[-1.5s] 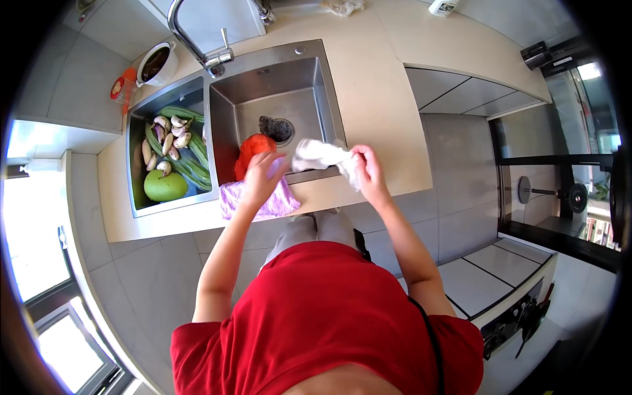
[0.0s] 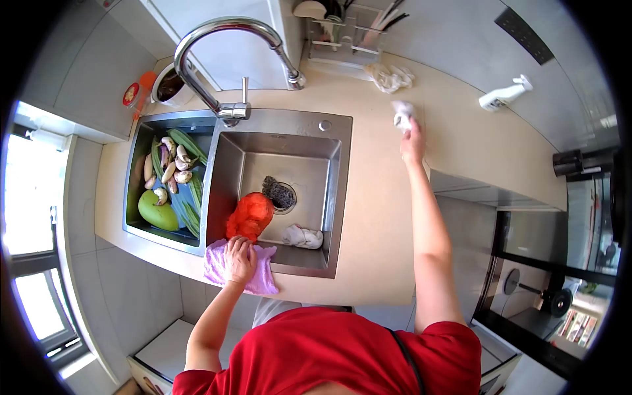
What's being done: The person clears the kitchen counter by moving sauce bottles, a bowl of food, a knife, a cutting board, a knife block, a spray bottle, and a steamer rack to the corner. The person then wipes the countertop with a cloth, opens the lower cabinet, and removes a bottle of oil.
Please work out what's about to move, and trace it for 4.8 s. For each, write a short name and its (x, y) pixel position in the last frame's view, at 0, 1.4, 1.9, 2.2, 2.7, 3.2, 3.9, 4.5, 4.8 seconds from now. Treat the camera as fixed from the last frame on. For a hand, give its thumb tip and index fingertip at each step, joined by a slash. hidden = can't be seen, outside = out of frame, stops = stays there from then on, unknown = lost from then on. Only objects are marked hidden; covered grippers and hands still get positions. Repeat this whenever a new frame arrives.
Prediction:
white cloth: (403, 115) (280, 260) (253, 283) (265, 283) (274, 291) (309, 289) (326, 297) hidden hidden
left hand: (251, 247)/(250, 243) (242, 257)/(242, 247) (241, 274)/(237, 262) (255, 301)/(250, 285) (234, 281)/(241, 269) (292, 308)/(301, 297) (312, 267)/(334, 254) unknown
right hand: (410, 130)/(410, 118) (293, 271)/(290, 257) (280, 304)/(268, 296) (283, 302)/(276, 293) (307, 295)/(301, 284) (311, 311)/(318, 296) (422, 327)/(417, 308) (483, 345)/(486, 329) (494, 347)/(500, 338)

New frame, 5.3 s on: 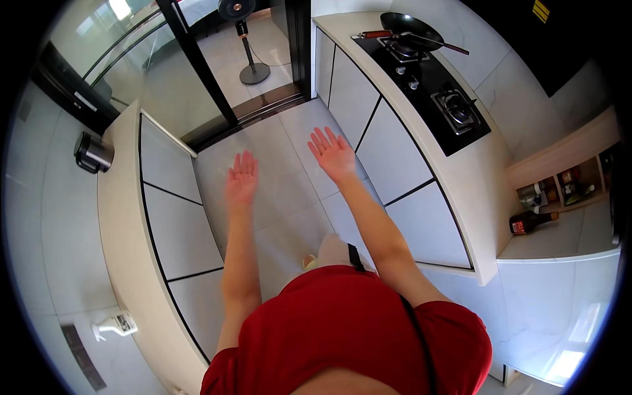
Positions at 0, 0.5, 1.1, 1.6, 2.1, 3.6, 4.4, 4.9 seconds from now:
narrow white cabinet door: (324, 67) (324, 67) (324, 67) (324, 67) (324, 67) (324, 67) (321, 59) (306, 51)
left hand: (229, 169)/(237, 153) (288, 81)/(301, 74) (322, 45)/(333, 45) (307, 29)/(316, 30) (319, 33)/(327, 36) (312, 31)/(315, 34) (320, 31)/(322, 36) (300, 32)/(301, 33)
right hand: (340, 136)/(326, 127) (374, 94)/(365, 85) unknown

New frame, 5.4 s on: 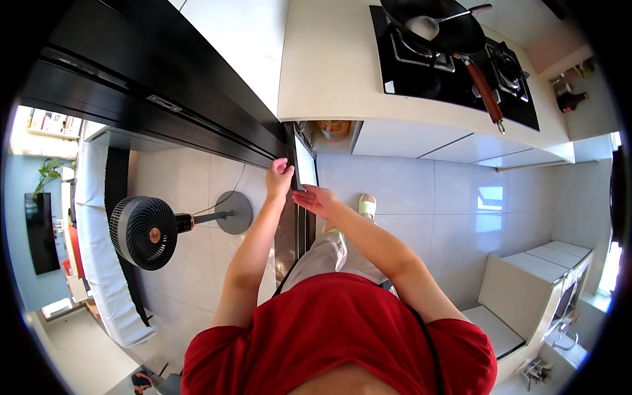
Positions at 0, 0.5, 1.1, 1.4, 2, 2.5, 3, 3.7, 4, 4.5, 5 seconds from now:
large bottle of yellow cooking oil: (334, 128) hidden hidden hidden (338, 166) (379, 236) (471, 335) outside outside outside outside
left hand: (292, 165)/(286, 161) (319, 134)/(321, 134) (309, 112)/(310, 111) (309, 113)/(310, 112) (324, 167)/(326, 169) (367, 229)/(368, 235) (476, 323)/(477, 323) outside outside outside outside
right hand: (307, 186)/(302, 187) (347, 128)/(344, 128) (342, 116)/(341, 115) (341, 118)/(340, 118) (347, 173)/(347, 172) (380, 251)/(381, 250) (464, 346)/(463, 341) outside outside outside outside

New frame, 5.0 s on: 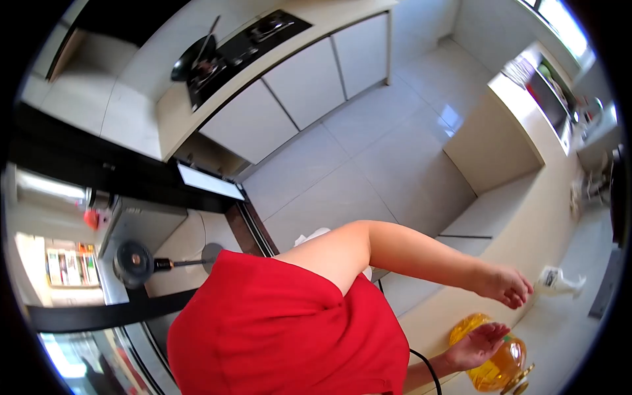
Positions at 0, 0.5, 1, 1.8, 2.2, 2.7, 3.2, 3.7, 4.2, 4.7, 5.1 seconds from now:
wide white cabinet door: (251, 123) (251, 123) (251, 123) (251, 123) (215, 103) (226, 132) (222, 164) (234, 174) stops
wide white cabinet door: (306, 84) (306, 84) (306, 84) (306, 84) (306, 84) (306, 84) (306, 84) (306, 84) (306, 84) (295, 88) (322, 80)
left hand: (525, 295)/(529, 293) (276, 128)/(285, 128) (195, 145)/(199, 140) (227, 105)/(226, 104) (227, 103)/(227, 102) (224, 129)/(225, 131) (203, 160)/(204, 161) (200, 129)/(204, 127) (249, 78)/(259, 79) (253, 77)/(261, 75) (288, 88)/(294, 89)
right hand: (501, 343)/(508, 327) (343, 174)/(333, 159) (215, 121)/(213, 121) (258, 78)/(254, 77) (257, 80)/(256, 78) (259, 128)/(258, 130) (213, 188)/(214, 195) (260, 123)/(256, 125) (288, 55)/(284, 54) (291, 54)/(286, 52) (306, 60)/(306, 62)

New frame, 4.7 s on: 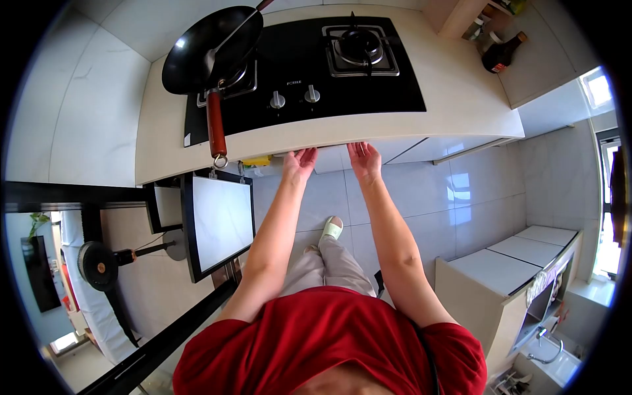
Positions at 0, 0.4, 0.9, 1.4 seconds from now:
wide white cabinet door: (341, 157) (378, 175) (411, 199) (422, 196)
left hand: (293, 143)/(305, 144) (332, 207)/(339, 212) (424, 259)/(424, 265) (439, 246)/(443, 253)
right hand: (368, 144)/(362, 137) (381, 181)/(379, 179) (436, 215)/(435, 212) (452, 210)/(449, 206)

